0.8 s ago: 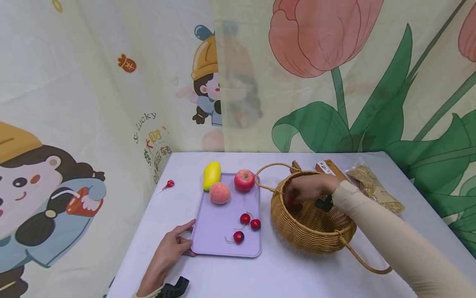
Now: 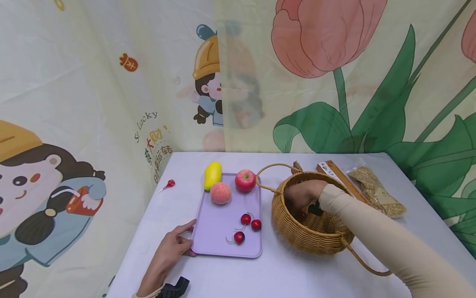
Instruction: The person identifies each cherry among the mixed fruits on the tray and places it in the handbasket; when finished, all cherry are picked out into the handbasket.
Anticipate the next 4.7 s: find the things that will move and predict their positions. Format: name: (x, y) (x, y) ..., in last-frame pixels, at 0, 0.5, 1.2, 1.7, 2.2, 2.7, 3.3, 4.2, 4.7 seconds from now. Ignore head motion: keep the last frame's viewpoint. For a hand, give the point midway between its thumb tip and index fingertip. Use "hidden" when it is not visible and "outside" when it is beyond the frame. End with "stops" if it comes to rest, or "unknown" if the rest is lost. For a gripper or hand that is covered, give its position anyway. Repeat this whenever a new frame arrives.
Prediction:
right hand: (291, 217) (288, 217) (289, 192) (261, 208) (235, 230) (230, 237) stops

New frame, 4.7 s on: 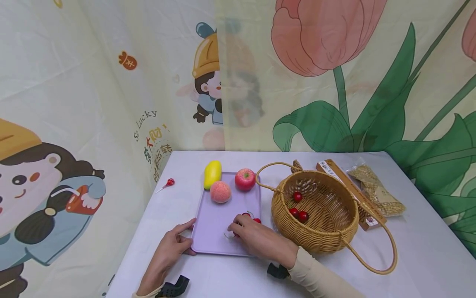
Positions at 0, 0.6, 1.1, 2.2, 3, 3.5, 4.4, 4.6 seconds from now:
dark red cherry: hidden hidden hidden (249, 230) (312, 203) (332, 190) (306, 180) (299, 182)
right hand: (232, 238) (237, 240) (242, 243) (246, 230) (309, 199) (331, 182) (304, 180) (298, 181)

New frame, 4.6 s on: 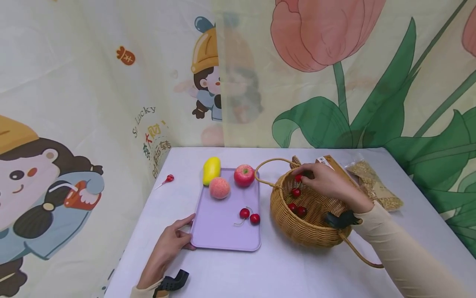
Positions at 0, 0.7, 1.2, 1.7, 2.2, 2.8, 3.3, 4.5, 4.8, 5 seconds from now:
dark red cherry: (298, 178) (297, 189) (300, 193) (303, 197) (307, 201) stops
right hand: (297, 177) (294, 189) (295, 194) unknown

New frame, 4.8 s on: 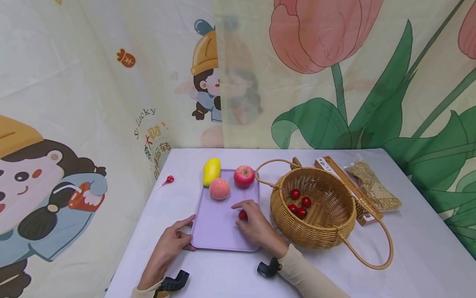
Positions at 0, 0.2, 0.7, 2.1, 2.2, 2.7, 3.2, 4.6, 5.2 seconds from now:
dark red cherry: (243, 215) (241, 217) (238, 218) (239, 220) (241, 221) (253, 226) (269, 223) (307, 186) (301, 182)
right hand: (233, 216) (234, 217) (232, 219) (232, 223) (234, 225) (247, 234) (263, 230) (303, 194) (297, 188)

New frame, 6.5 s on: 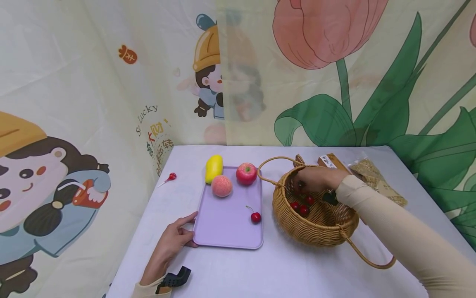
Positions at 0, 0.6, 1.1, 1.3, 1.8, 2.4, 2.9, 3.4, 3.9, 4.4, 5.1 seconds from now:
right hand: (298, 194) (300, 196) (304, 194) (305, 194) (307, 191) (297, 209) (273, 235) (254, 241) (241, 222) (243, 220) (244, 224)

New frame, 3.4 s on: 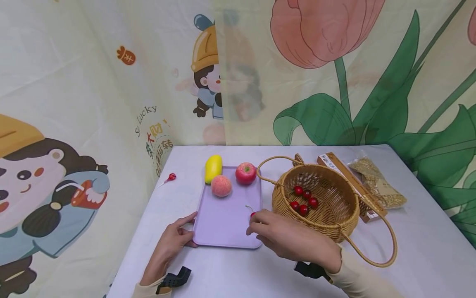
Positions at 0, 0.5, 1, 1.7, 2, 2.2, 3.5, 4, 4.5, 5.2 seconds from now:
dark red cherry: (254, 215) (254, 215) (253, 219) (250, 221) (249, 221) (247, 222) (252, 232) (266, 239) (281, 235) (309, 206)
right hand: (253, 240) (240, 222) (242, 219) (244, 223) (242, 225) (241, 226) (247, 237) (262, 247) (279, 245) (308, 215)

